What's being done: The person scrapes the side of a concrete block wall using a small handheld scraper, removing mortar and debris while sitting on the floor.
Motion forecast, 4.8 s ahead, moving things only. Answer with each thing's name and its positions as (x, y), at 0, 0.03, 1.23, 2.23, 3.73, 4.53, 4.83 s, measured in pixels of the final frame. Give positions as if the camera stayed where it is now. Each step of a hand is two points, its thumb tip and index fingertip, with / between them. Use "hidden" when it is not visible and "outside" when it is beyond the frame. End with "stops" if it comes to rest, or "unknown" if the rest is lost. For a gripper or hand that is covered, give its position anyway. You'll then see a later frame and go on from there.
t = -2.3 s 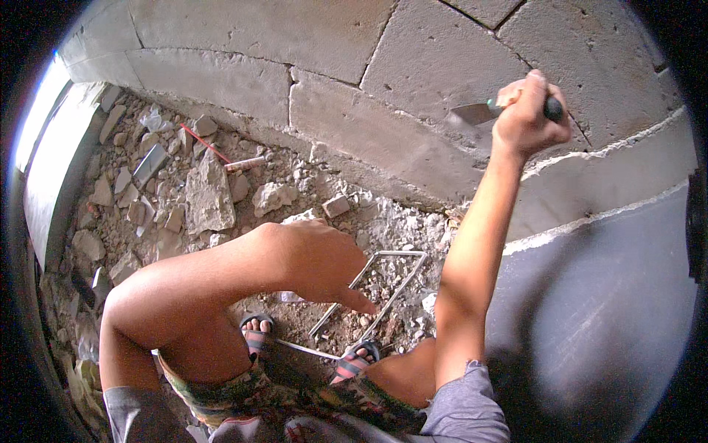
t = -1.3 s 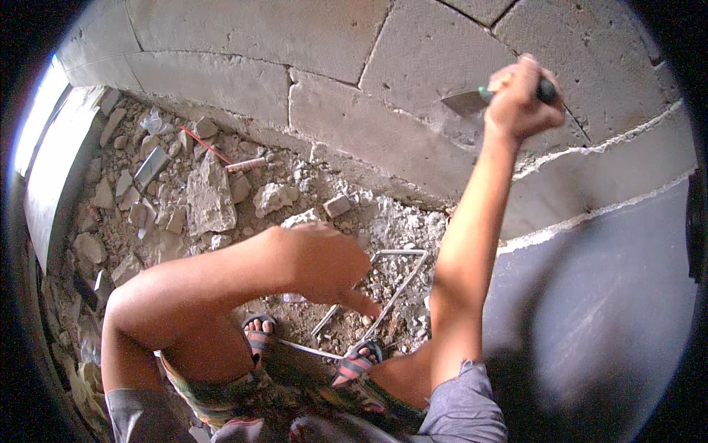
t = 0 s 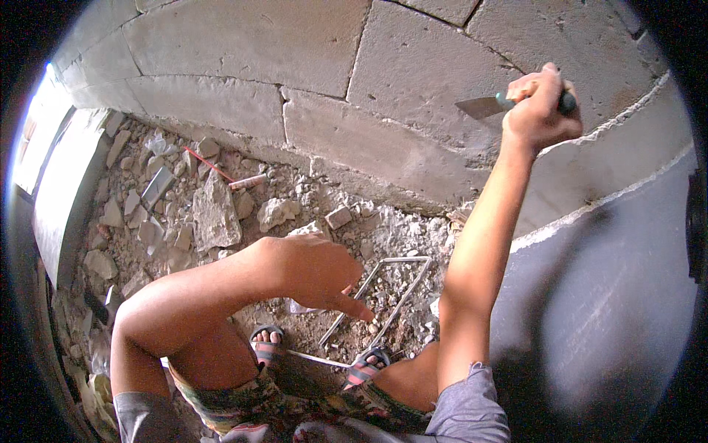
small metal scraper with green and black handle: (504, 102) (505, 100) (494, 79) (514, 116) (472, 110) (459, 112) (422, 109)
left hand: (369, 317)/(332, 289) (371, 317)/(334, 290) (367, 316)/(331, 287) (382, 306)/(348, 269) (376, 311)/(332, 280) (383, 307)/(342, 270) (363, 308)/(329, 280)
right hand: (536, 63)/(526, 90) (535, 64)/(526, 90) (523, 40)/(510, 63) (530, 93)/(515, 104) (509, 76)/(487, 100) (482, 88)/(474, 102) (439, 71)/(438, 93)

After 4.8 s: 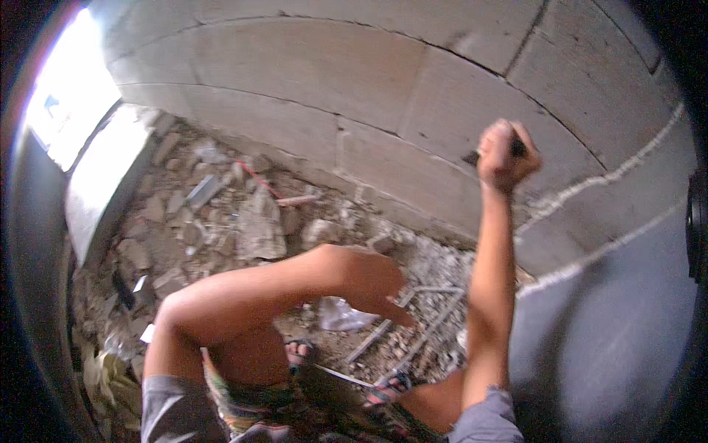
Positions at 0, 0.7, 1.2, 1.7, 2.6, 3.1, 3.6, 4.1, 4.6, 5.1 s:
small metal scraper with green and black handle: (481, 156) (499, 169) (478, 180) (433, 249) (382, 238) (404, 199) (394, 203) (393, 196) (396, 201) (460, 215)
left hand: (411, 330)/(380, 303) (408, 349)/(371, 316) (362, 327)/(366, 272) (367, 322)/(376, 238) (362, 358)/(367, 309) (373, 367)/(368, 320) (383, 357)/(371, 311) (386, 361)/(371, 316) (385, 363)/(364, 323) (384, 379)/(373, 329)
right hand: (499, 123)/(496, 143) (524, 133)/(515, 151) (465, 155)/(475, 175) (454, 228)/(444, 233) (371, 244)/(373, 246) (392, 195)/(396, 202) (389, 200)/(388, 209) (386, 194)/(386, 201) (389, 220)/(402, 216) (479, 236)/(498, 231)

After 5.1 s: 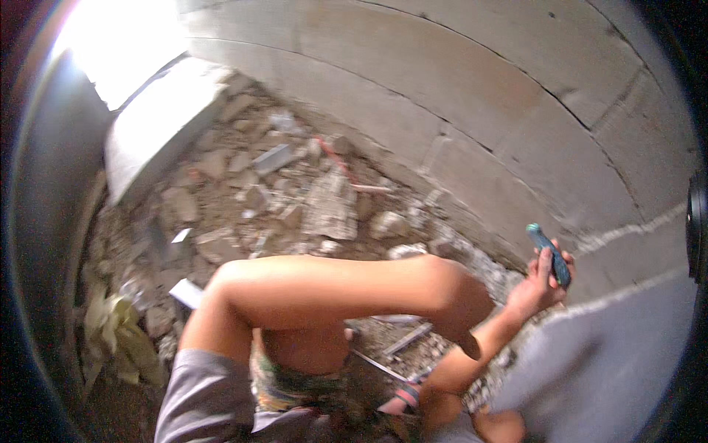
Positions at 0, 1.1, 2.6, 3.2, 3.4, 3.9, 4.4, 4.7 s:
small metal scraper with green and black handle: (535, 231) (519, 155) (510, 153) (515, 151) (517, 148) (519, 148) (517, 153) (512, 155)
left hand: (469, 359)/(458, 316) (455, 389)/(456, 373) (466, 379)/(454, 368) (475, 376)/(456, 361) (470, 375)/(455, 362) (474, 373)/(456, 362) (467, 377)/(456, 363) (461, 373)/(453, 361)
right hand: (549, 251)/(560, 250) (528, 126)/(521, 142) (521, 130)/(519, 149) (526, 128)/(523, 146) (527, 124)/(523, 143) (527, 122)/(523, 141) (528, 127)/(524, 147) (523, 131)/(518, 147)

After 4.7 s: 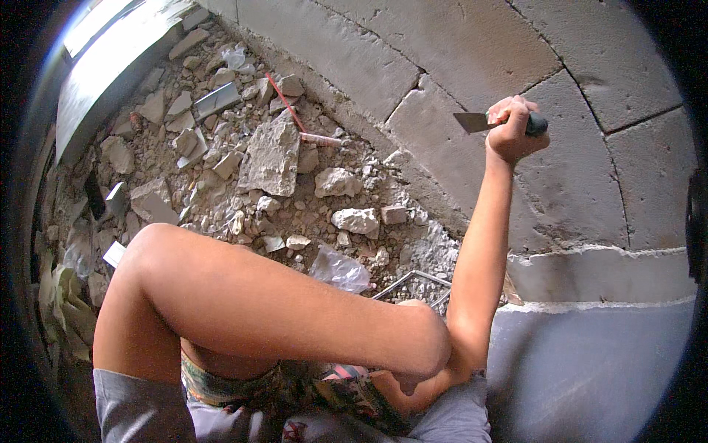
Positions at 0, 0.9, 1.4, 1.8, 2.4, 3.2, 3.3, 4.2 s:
small metal scraper with green and black handle: (493, 122) (483, 122) (482, 121) (599, 209) (605, 240) (597, 242) (584, 239) (590, 241)
left hand: (396, 381)/(388, 362) (392, 385)/(388, 364) (396, 394)/(389, 367) (394, 403)/(371, 355) (411, 358)/(389, 313) (415, 356)/(392, 312) (416, 356)/(391, 312) (423, 359)/(396, 311)
right hand: (513, 96)/(503, 114) (503, 96)/(496, 111) (505, 101)/(497, 116) (645, 195)/(624, 205) (645, 239)/(625, 248) (623, 242)/(609, 248) (618, 239)/(606, 246) (615, 242)/(603, 251)

